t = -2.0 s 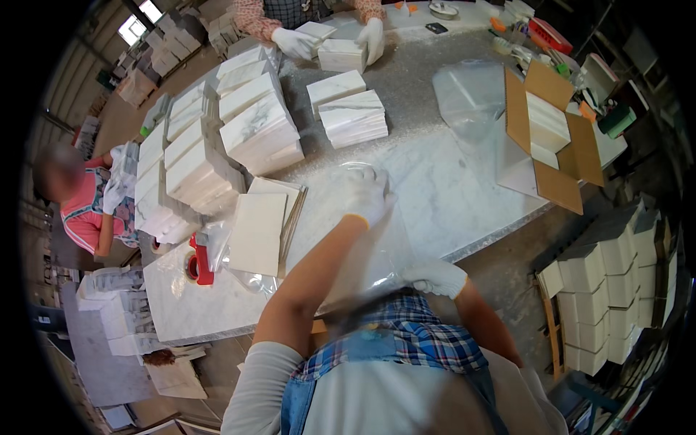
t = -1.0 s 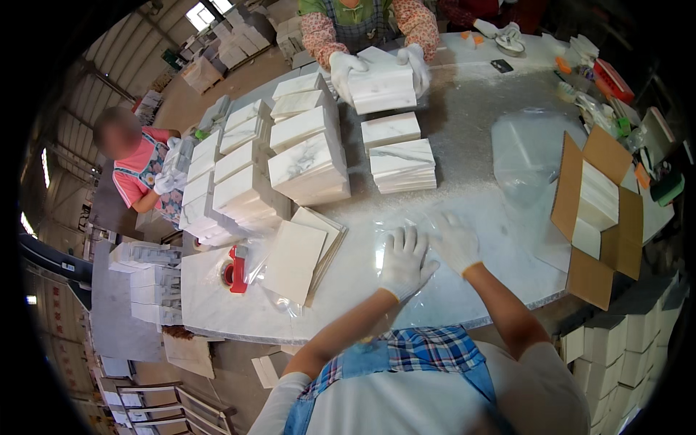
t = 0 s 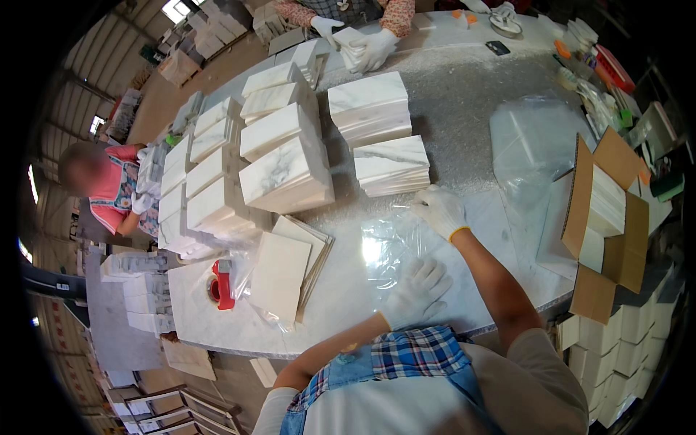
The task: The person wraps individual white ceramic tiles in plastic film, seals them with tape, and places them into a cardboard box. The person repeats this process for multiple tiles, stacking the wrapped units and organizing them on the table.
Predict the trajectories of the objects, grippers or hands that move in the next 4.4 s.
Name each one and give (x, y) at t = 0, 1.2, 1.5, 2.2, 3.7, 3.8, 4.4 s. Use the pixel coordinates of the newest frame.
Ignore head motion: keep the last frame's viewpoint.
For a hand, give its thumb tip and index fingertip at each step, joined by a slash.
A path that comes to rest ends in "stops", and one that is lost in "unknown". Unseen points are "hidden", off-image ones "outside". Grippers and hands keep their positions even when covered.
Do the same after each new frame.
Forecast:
clear plastic film sheet: (396, 248) (408, 253) (406, 264) (399, 238) (408, 285) stops
white tile with grey vein: (389, 157) (395, 152) (402, 235) (406, 260) stops
left hand: (443, 305)/(451, 278) (390, 179)/(381, 147) (395, 257)/(396, 216) (402, 281)/(401, 240) (373, 219)/(364, 199) (377, 209)/(369, 186) (388, 188)/(383, 144)
right hand: (416, 203)/(419, 203) (413, 205)/(414, 205) (418, 205)/(417, 204) (416, 205)/(418, 205) (434, 282)/(430, 277) stops

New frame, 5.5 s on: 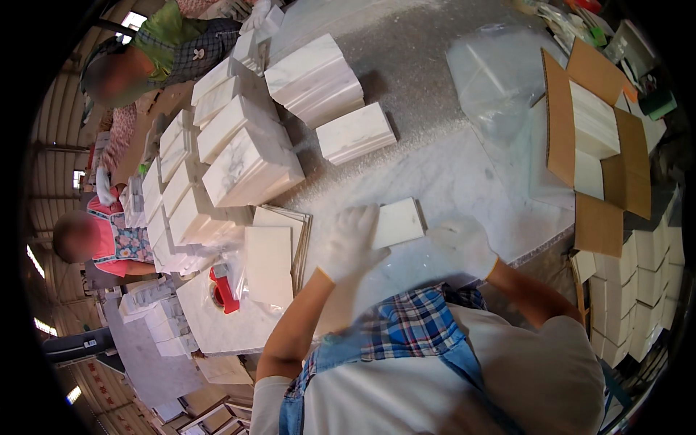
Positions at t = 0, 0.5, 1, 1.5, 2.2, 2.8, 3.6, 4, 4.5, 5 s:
clear plastic film sheet: (411, 259) (408, 262) (408, 262) (415, 266) (403, 278) (373, 222) (360, 198) (376, 218) (375, 219) (379, 236)
white marble tile: (388, 224) (384, 217) (389, 230) (393, 228) (378, 252) stops
white marble tile: (353, 129) (353, 129) (353, 129) (353, 129) (353, 129) (353, 129) (353, 129) (353, 129) (355, 128) (368, 165)
left hand: (386, 250)/(375, 204) (381, 238)/(366, 199) (394, 253)/(381, 215) (388, 247)/(378, 210) (355, 268)/(358, 249) (369, 221)/(363, 213) (361, 201)/(366, 205) (369, 226)/(371, 230) (368, 219)/(368, 221) (369, 216)/(368, 216)
right hand: (436, 247)/(432, 234) (421, 241)/(422, 193) (441, 228)/(436, 210) (458, 303)/(466, 299) (436, 333)/(427, 327) (381, 195)/(365, 188) (391, 196)/(399, 164) (409, 200)/(410, 177) (369, 142)/(348, 108) (388, 196)/(376, 138)

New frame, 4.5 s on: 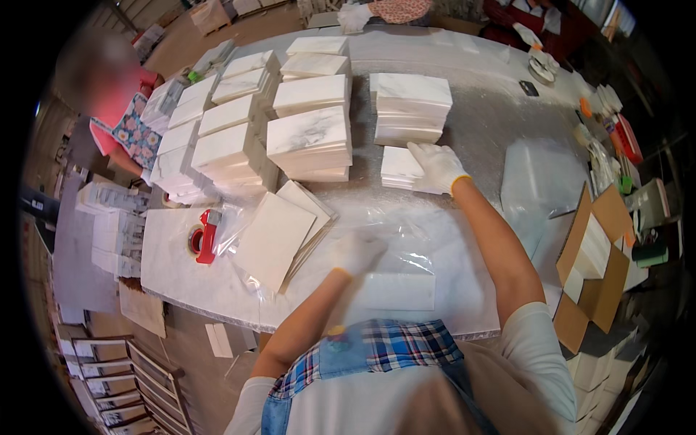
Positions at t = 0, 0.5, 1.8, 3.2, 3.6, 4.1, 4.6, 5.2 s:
clear plastic film sheet: (397, 248) (394, 263) (399, 233) (396, 301) (395, 301) (392, 303) (389, 323) (402, 328)
white marble tile: (411, 164) (420, 201) (399, 288) (399, 288) (399, 288) (399, 288) hidden hidden
white marble tile: hidden (411, 167) (411, 167) (411, 167) (409, 166) (404, 246) (393, 288) (396, 290)
left hand: (383, 245)/(378, 247) (385, 243)/(381, 243) (381, 212)/(379, 194) (393, 343)/(407, 336) (401, 344)/(413, 335) (406, 341)/(413, 333) (400, 343)/(408, 335) (395, 336)/(406, 325)
right hand: (415, 182)/(413, 145) (423, 234)/(435, 183) (417, 192)/(414, 183) (419, 203)/(427, 169) (417, 189)/(418, 147) (414, 271)/(417, 220) (406, 310)/(403, 269) (425, 326)/(415, 277)

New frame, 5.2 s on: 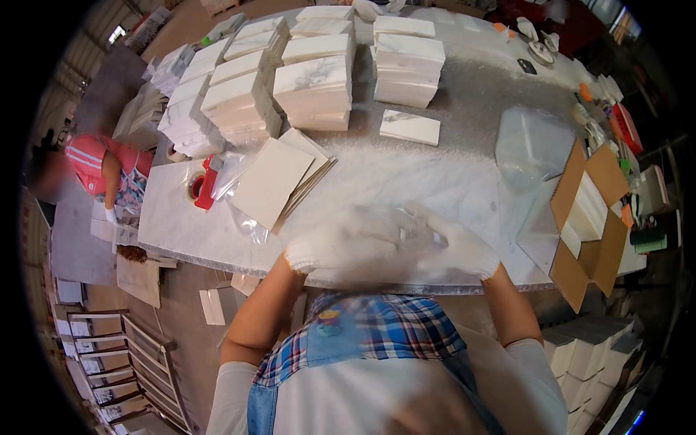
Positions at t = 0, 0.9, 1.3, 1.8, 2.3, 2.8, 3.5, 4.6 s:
clear plastic film sheet: (394, 237) (400, 204) (398, 203) (392, 218) (400, 199) (401, 187) (400, 188) (406, 237)
white tile with dark streak: (410, 126) (410, 126) (406, 127) (404, 159) (392, 228) stops
left hand: (387, 255)/(398, 246) (387, 179)/(385, 188) (391, 180)/(387, 187) (385, 174)/(384, 182) (390, 174)/(386, 183) (387, 161)/(390, 167) (385, 175)/(393, 179) (385, 242)/(396, 213)
right hand: (418, 257)/(409, 209) (424, 164)/(430, 151) (413, 147)/(414, 113) (415, 186)/(420, 141) (403, 252)/(397, 207) (416, 181)/(420, 165) (410, 187)/(388, 169) (424, 265)/(419, 261)

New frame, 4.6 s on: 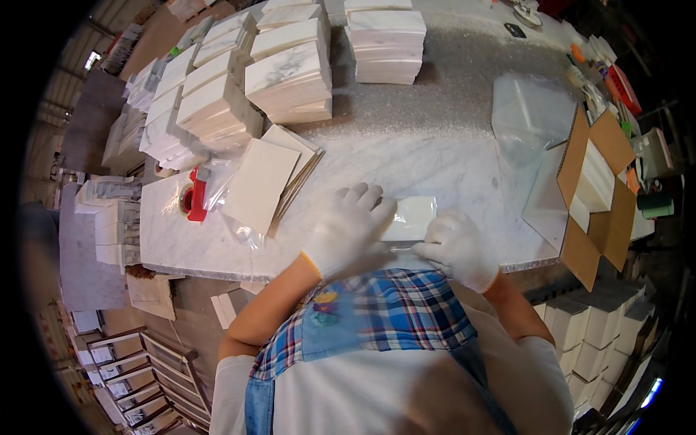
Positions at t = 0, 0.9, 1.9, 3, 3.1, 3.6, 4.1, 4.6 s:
clear plastic film sheet: (405, 228) (405, 232) (392, 220) (396, 222) (393, 225) (392, 223) (502, 230) (612, 210)
white tile with dark streak: (396, 217) (396, 217) (392, 220) (396, 222) (393, 225) (392, 223) (500, 229) (609, 209)
left hand: (383, 236)/(391, 205) (378, 239)/(392, 204) (381, 227)/(374, 217) (380, 259)/(359, 190) (378, 260)/(367, 195) (372, 256)/(357, 188) (450, 259)/(470, 167) (581, 218)/(602, 159)
right hand: (426, 255)/(421, 252) (427, 247)/(430, 242) (416, 231)/(421, 203) (407, 260)/(435, 195) (405, 258)/(430, 197) (414, 256)/(415, 195) (511, 288)/(542, 204) (608, 254)/(628, 203)

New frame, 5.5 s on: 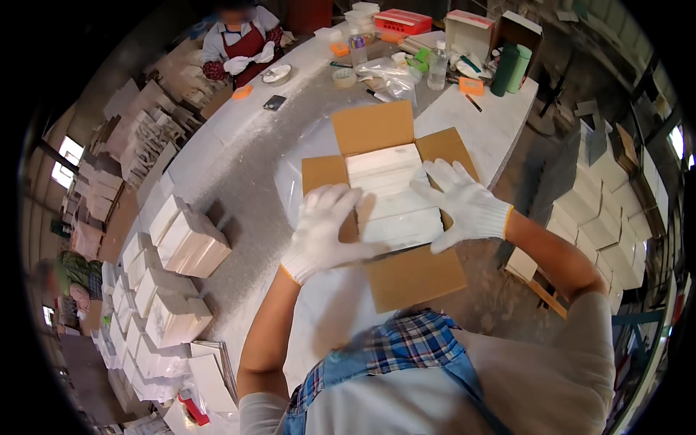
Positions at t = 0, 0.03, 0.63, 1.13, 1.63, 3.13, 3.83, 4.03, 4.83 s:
cardboard box: (391, 204) (391, 204) (391, 204) (394, 194) (404, 190) (399, 202) (408, 202) (402, 201) (381, 236)
left hand: (367, 247)/(355, 194) (363, 244)/(351, 192) (361, 290)/(341, 262) (408, 240)/(373, 219) (391, 225)/(374, 213) (320, 217)/(324, 207) (375, 156)/(366, 155) (377, 148)/(369, 151) (328, 224)/(332, 234)
right hand: (433, 240)/(418, 182) (432, 235)/(418, 177) (462, 242)/(445, 213) (471, 207)/(443, 178) (377, 135)/(352, 101) (379, 200)/(382, 164) (410, 183)/(405, 169) (397, 222)/(396, 201) (408, 235)/(396, 230)

